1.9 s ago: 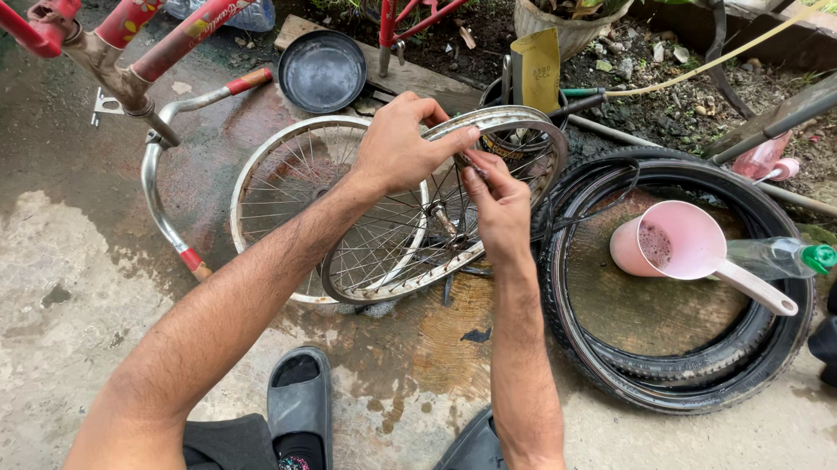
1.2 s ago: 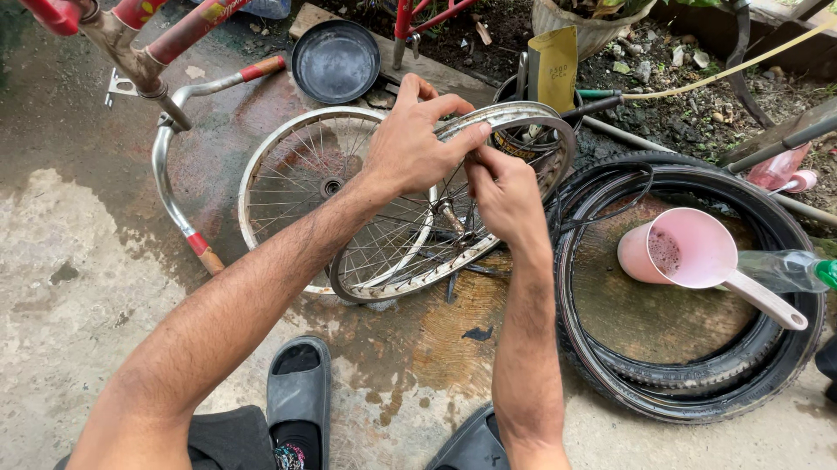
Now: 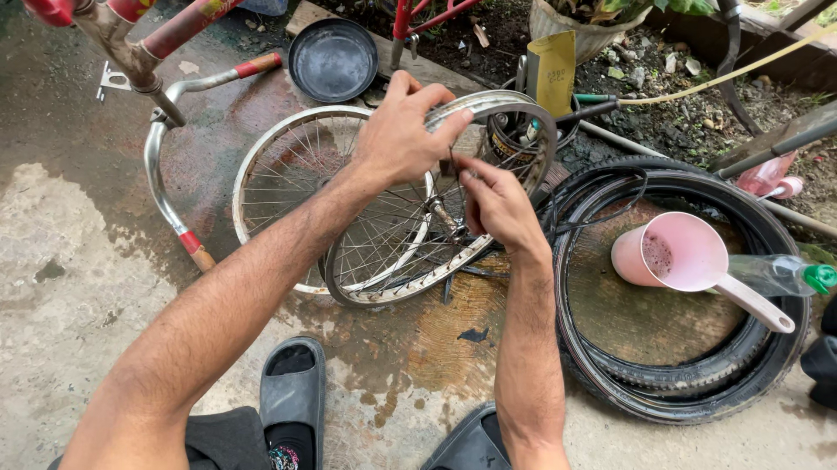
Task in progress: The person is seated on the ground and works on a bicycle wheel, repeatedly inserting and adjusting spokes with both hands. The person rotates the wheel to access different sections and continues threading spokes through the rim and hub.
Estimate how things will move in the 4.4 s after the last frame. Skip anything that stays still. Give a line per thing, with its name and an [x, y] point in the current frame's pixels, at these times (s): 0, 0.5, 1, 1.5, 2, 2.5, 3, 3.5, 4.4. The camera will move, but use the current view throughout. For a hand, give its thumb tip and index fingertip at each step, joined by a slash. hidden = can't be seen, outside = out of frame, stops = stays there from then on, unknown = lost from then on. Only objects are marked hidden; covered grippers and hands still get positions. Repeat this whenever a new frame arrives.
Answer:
silver spoked bicycle wheel: [441, 202] [436, 196] [430, 198] [423, 195] [424, 194] [418, 194] [415, 201] [405, 200] [391, 210]
small dark sandpaper piece: [450, 166] [449, 159] [450, 162] [469, 147] [470, 144] hidden hidden hidden [441, 177]
left hand: [464, 116]/[446, 103] [469, 109]/[451, 96] [467, 109]/[454, 97] [470, 118]/[461, 108] [473, 117]/[466, 103] [465, 118]/[455, 108] [464, 117]/[457, 101] [456, 120]/[456, 109] [439, 147]/[435, 133]
right hand: [465, 169]/[446, 155] [470, 178]/[457, 158] [462, 167]/[451, 145] [469, 156]/[453, 138] [464, 147]/[450, 137] [462, 179]/[452, 155] [457, 191]/[448, 174] [453, 168]/[447, 154] [441, 180]/[430, 168]

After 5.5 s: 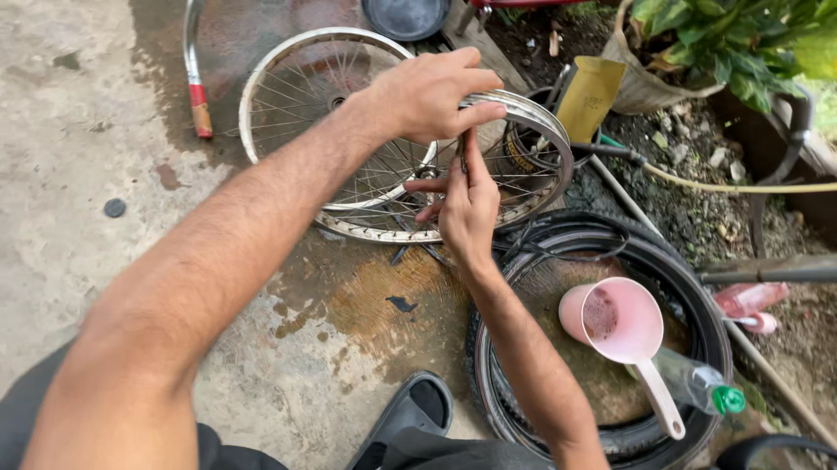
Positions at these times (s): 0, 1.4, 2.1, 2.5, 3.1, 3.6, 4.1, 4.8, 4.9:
silver spoked bicycle wheel: [438, 167] [439, 174] [434, 174] [442, 178] [534, 213] [593, 235] [493, 195] [448, 180] [446, 182]
small dark sandpaper piece: [463, 146] [461, 141] [458, 146] [495, 174] hidden hidden [545, 197] [489, 141] [476, 159]
left hand: [501, 114]/[494, 88] [470, 77]/[457, 97] [458, 69]/[445, 104] [493, 90]/[456, 113] [585, 190]/[554, 187] [659, 231]/[629, 218] [544, 128]/[506, 134] [468, 99]/[458, 125] [469, 94]/[454, 122]
right hand: [453, 170]/[466, 131] [458, 151]/[462, 119] [465, 161]/[460, 126] [513, 171]/[501, 154] [615, 294]/[615, 294] [610, 306]/[606, 298] [539, 198]/[543, 190] [467, 139]/[478, 138] [465, 144]/[475, 146]

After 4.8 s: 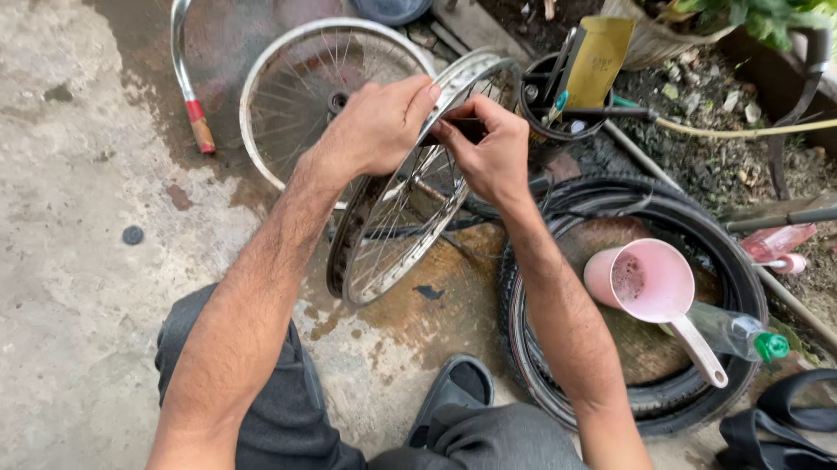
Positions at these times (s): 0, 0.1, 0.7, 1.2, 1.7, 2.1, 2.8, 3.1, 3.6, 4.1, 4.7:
silver spoked bicycle wheel: [421, 179] [419, 181] [405, 180] [402, 179] [393, 177] [383, 173] [381, 172] [376, 172] [380, 170] [381, 169] [387, 170]
small dark sandpaper piece: [460, 131] [449, 150] [448, 127] [448, 139] [439, 133] [435, 135] [436, 162] [430, 141] [435, 162] [420, 131] [425, 143]
left hand: [431, 89]/[425, 117] [431, 83]/[421, 114] [414, 87]/[411, 112] [415, 89]/[418, 115] [405, 85]/[410, 101] [401, 82]/[405, 102] [393, 79]/[398, 105] [390, 79]/[396, 103] [391, 79]/[395, 108] [395, 83]/[403, 105] [392, 81]/[399, 96]
right hand: [437, 131]/[449, 128] [436, 135]/[447, 136] [428, 130]/[444, 134] [429, 116]/[442, 128] [428, 124]/[443, 142] [430, 128]/[441, 147] [422, 142]/[437, 163] [420, 127]/[433, 147] [426, 140]/[439, 162] [412, 113]/[426, 130] [419, 113]/[427, 135]

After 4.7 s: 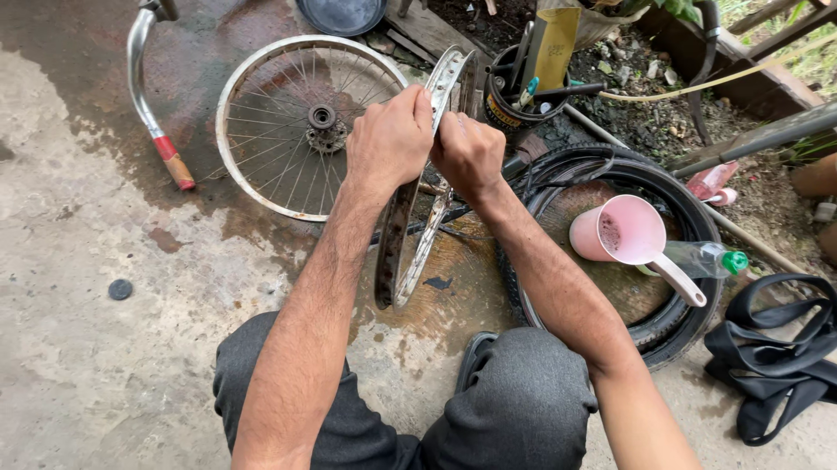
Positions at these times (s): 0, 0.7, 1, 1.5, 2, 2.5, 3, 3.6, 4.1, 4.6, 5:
silver spoked bicycle wheel: [424, 180] [424, 178] [421, 181] [436, 187] [447, 184] [448, 186] [449, 191] [450, 191] [447, 195] stops
small dark sandpaper piece: [446, 150] [446, 160] [452, 171] [495, 146] [447, 158] [446, 141] [448, 149] [453, 149] [456, 150] [443, 138] [447, 139]
left hand: [425, 95]/[424, 109] [416, 91]/[416, 103] [418, 101]/[425, 141] [446, 113]/[440, 140] [454, 114]/[433, 122] [452, 117]/[435, 126] [451, 127]/[436, 132] [457, 124]/[439, 134] [452, 123]/[437, 136] [441, 111]/[423, 129] [439, 113]/[422, 128]
right hand: [438, 123]/[448, 142] [435, 145]/[452, 165] [445, 175]/[453, 174] [494, 149]/[496, 144] [462, 153]/[446, 139] [467, 144]/[450, 136] [460, 151]/[446, 150] [463, 155]/[444, 140] [461, 155]/[454, 124] [448, 158]/[439, 129] [450, 159]/[440, 127]

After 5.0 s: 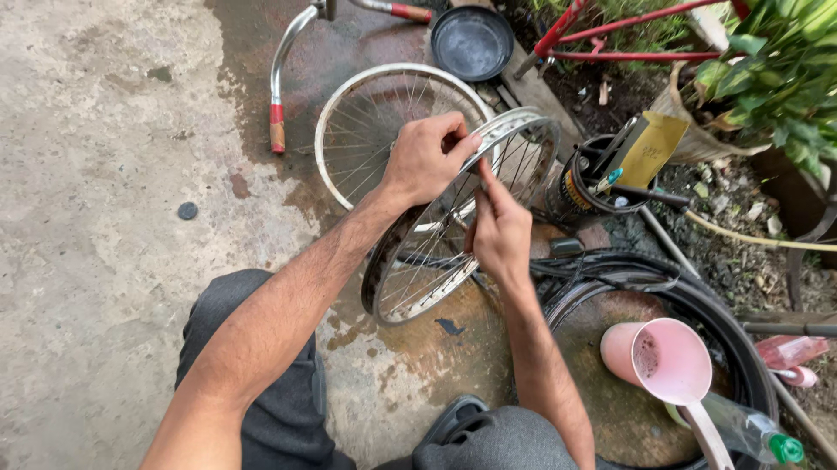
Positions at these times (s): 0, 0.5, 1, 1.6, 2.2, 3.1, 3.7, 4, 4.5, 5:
small dark sandpaper piece: [485, 169] [489, 171] [478, 175] [482, 214] [444, 195] [397, 172] [401, 153] [405, 153] [407, 161] [412, 165]
left hand: [482, 138]/[464, 147] [488, 145]/[471, 150] [483, 151]/[468, 154] [473, 149]/[470, 143] [445, 130]/[437, 112] [408, 179]/[396, 171] [412, 156]/[408, 144] [415, 166]/[403, 148] [404, 168]/[415, 162] [421, 157]/[398, 149]
right hand: [480, 187]/[483, 157] [484, 183]/[476, 163] [487, 184]/[474, 168] [492, 231]/[487, 202] [477, 199]/[469, 184] [461, 171]/[443, 126] [441, 161]/[418, 134] stops

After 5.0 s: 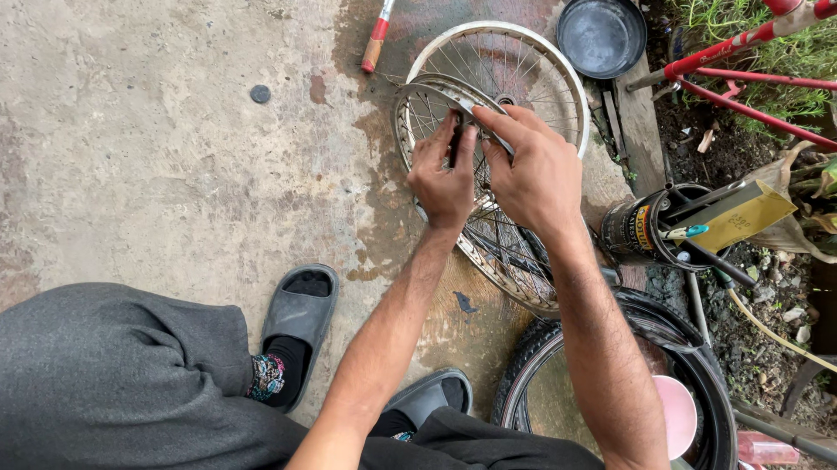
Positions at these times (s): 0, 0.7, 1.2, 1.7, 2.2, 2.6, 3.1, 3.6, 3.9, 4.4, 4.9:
silver spoked bicycle wheel: [487, 197] [487, 196] [486, 196] [487, 199] [487, 199] [485, 197] [482, 194] [485, 192] [485, 189] [484, 185] [484, 178]
small dark sandpaper piece: [456, 134] [460, 122] hidden hidden hidden hidden [461, 121] [474, 136] [475, 131] [476, 117] [476, 129]
left hand: [469, 131]/[451, 113] [463, 130]/[457, 115] [472, 134]/[461, 114] [464, 131]/[457, 116] [474, 137]/[466, 118] [475, 138]/[469, 126] [467, 126]/[466, 124] [480, 154]/[468, 128] [468, 148]/[460, 126] [473, 137]/[465, 112] [465, 146]/[471, 126]
right hand: [485, 140]/[480, 108] [491, 140]/[486, 107] [494, 139]/[489, 105] [498, 139]/[493, 107] [500, 140]/[494, 107] [500, 138]/[498, 107] [498, 139]/[496, 108] [501, 135]/[501, 108] [500, 134]/[497, 107] [505, 133]/[502, 105] [508, 130]/[507, 103]

